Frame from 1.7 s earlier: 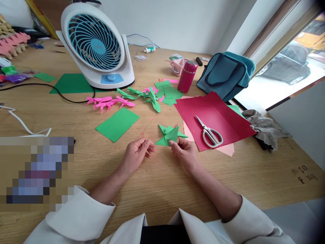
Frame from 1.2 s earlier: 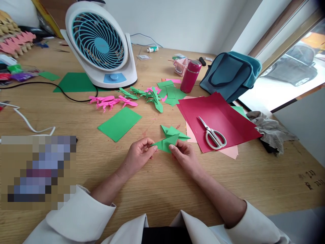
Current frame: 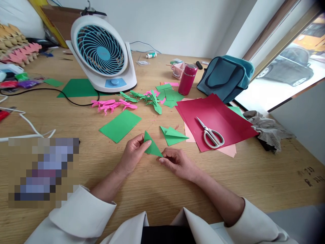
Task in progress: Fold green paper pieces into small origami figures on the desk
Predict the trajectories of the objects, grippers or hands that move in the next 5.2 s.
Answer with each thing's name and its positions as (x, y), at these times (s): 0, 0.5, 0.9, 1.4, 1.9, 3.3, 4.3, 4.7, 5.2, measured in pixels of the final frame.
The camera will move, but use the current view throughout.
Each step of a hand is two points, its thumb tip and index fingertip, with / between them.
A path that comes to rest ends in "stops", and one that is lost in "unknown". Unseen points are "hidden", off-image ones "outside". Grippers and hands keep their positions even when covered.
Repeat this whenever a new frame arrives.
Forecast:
folded green paper triangle: (152, 146) (140, 138) (143, 139) (140, 137) stops
folded green paper triangle: (172, 136) (171, 135) (169, 138) (161, 141) (158, 146) (165, 149) stops
left hand: (152, 140)/(150, 145) (141, 136)/(140, 129) (145, 139)/(149, 129) (157, 145)/(153, 132) (159, 145)/(156, 139) (156, 142)/(160, 138) (162, 149)/(160, 151) (161, 147)/(161, 151) (155, 147)/(161, 145)
right hand: (159, 159)/(164, 166) (178, 137)/(178, 127) (177, 141)/(175, 139) (167, 145)/(171, 139) (165, 148)/(168, 140) (172, 145)/(167, 146) (166, 147)/(167, 148) (167, 145)/(169, 148) (169, 144)/(170, 147)

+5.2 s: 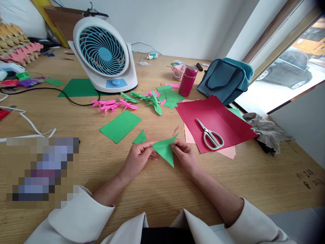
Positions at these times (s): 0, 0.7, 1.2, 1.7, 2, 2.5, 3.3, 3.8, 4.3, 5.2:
folded green paper triangle: (166, 148) (159, 153) (156, 148) (156, 153) (156, 154) (158, 155) (158, 158) stops
left hand: (155, 148)/(161, 146) (162, 152)/(158, 152) (164, 151)/(159, 151) (158, 145)/(158, 149) (157, 147)/(160, 151) (158, 148)/(161, 142) (161, 149)/(163, 144) (163, 149)/(163, 143) (162, 149)/(164, 144) (161, 148)/(164, 147)
right hand: (169, 145)/(170, 148) (165, 149)/(164, 152) (164, 156)/(163, 155) (162, 155)/(166, 158) (160, 157)/(164, 160) (162, 153)/(167, 156) (162, 155)/(166, 160) (163, 153)/(167, 158) (163, 154)/(168, 159) (163, 154)/(166, 155)

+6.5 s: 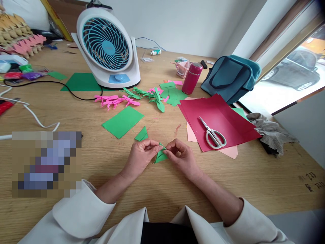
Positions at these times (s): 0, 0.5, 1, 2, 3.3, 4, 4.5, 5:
folded green paper triangle: (161, 155) (161, 155) (161, 157) (162, 158) (165, 150) stops
left hand: (164, 147)/(161, 148) (164, 147)/(161, 148) (166, 148)/(162, 149) (164, 147)/(161, 149) (161, 144)/(156, 147) (163, 149)/(163, 154) stops

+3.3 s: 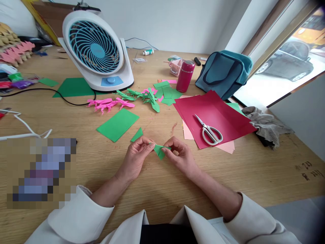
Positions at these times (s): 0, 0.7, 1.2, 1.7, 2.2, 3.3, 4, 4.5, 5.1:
folded green paper triangle: (160, 150) (162, 150) (162, 152) (162, 150) (162, 150) (162, 151) (156, 139) (160, 143) (159, 146)
left hand: (156, 145)/(152, 148) (159, 149)/(158, 154) (160, 150)/(159, 155) (158, 150)/(158, 154) (159, 149)/(158, 154) (160, 150)/(158, 155) (155, 143)/(148, 144) (161, 148)/(158, 149) (162, 153)/(159, 151)
right hand: (162, 149)/(165, 151) (163, 149)/(166, 151) (163, 151)/(165, 154) (165, 149)/(166, 152) (165, 149)/(165, 151) (166, 151)/(165, 152) (162, 150)/(163, 143) (161, 149)/(166, 152) (160, 152)/(166, 155)

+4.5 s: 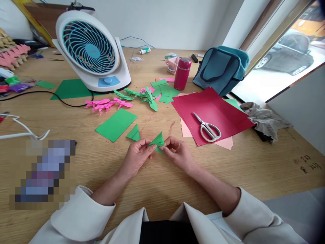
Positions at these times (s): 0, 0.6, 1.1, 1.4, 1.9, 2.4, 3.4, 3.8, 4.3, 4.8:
folded green paper triangle: (158, 142) (157, 144) (158, 145) (159, 143) (158, 145) (158, 146) (157, 147) (157, 148) (157, 150) (156, 152)

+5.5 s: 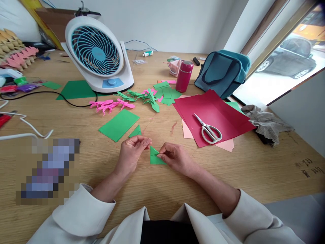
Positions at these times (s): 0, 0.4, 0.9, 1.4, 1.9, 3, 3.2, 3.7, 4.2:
folded green paper triangle: (155, 157) (162, 146) (165, 157) (163, 158) (165, 147) (160, 139) (159, 138) (154, 133) (166, 149)
left hand: (153, 139)/(151, 143) (160, 146)/(157, 146) (159, 152)/(157, 158) (160, 152)/(155, 158) (159, 146)/(157, 151) (155, 142)/(151, 147) (155, 141)/(150, 145) (150, 138)/(146, 141) (163, 149)/(158, 154)
right hand: (158, 155)/(161, 158) (161, 146)/(166, 148) (158, 152)/(164, 153) (171, 136)/(171, 142) (163, 144)/(171, 152) (160, 150)/(166, 153) (160, 150)/(167, 153) (168, 137)/(173, 142) (166, 141)/(168, 143)

